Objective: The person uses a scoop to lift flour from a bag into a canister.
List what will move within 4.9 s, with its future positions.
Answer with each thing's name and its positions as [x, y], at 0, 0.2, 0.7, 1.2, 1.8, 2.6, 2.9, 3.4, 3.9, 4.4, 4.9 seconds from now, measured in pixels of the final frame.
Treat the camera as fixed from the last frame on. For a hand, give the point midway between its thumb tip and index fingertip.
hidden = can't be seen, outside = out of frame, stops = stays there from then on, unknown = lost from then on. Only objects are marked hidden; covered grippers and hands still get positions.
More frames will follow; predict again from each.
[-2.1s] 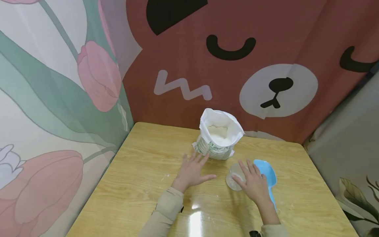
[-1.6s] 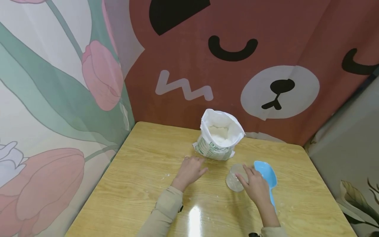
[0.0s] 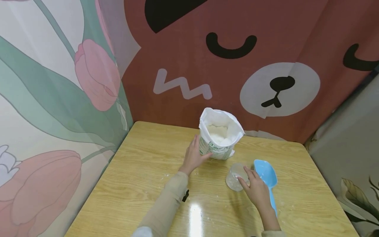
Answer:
right hand: [243, 173] [243, 174] [244, 174] [245, 177] [248, 179] [251, 181] [253, 182] [254, 184] [257, 186] [269, 191] [271, 194]

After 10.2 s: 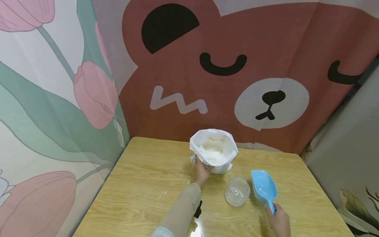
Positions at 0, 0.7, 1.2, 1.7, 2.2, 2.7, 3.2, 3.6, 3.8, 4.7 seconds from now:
blue plastic scoop: [265, 188] [267, 183] [268, 176] [264, 167] [254, 160] [241, 153] [227, 150] [220, 151] [219, 151] [223, 147]
right hand: [273, 207] [271, 200] [272, 196] [270, 184] [261, 177] [249, 172] [238, 167] [232, 167] [229, 166] [232, 159]

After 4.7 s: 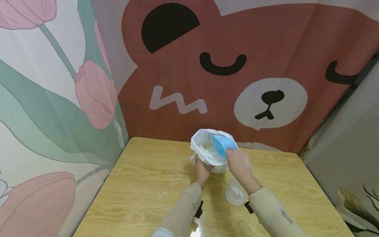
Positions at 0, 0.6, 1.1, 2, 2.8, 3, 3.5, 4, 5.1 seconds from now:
blue plastic scoop: [224, 146] [223, 145] [222, 146] [218, 145] [216, 144] [215, 144] [214, 145] [215, 146] [217, 147]
right hand: [233, 158] [230, 156] [228, 157] [221, 156] [219, 155] [217, 154] [218, 155] [220, 152] [222, 155]

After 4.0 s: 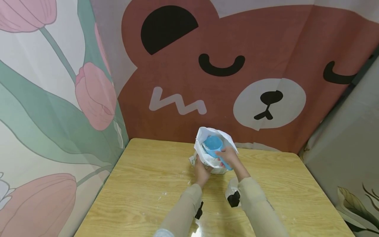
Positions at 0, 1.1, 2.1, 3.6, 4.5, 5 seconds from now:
blue plastic scoop: [214, 146] [216, 148] [218, 148] [226, 157] [245, 171] [253, 178]
right hand: [220, 152] [222, 156] [225, 158] [237, 171] [260, 187] [270, 194]

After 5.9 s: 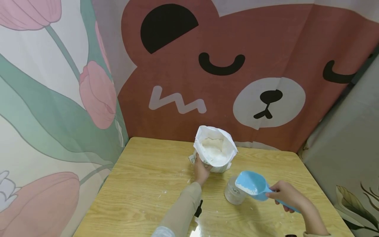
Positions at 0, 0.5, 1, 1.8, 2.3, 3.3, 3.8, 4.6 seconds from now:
blue plastic scoop: [255, 186] [254, 183] [252, 180] [250, 178] [253, 179] [261, 171] [251, 165] [233, 157]
right hand: [273, 197] [268, 191] [264, 188] [259, 185] [265, 189] [272, 188] [263, 183] [244, 174]

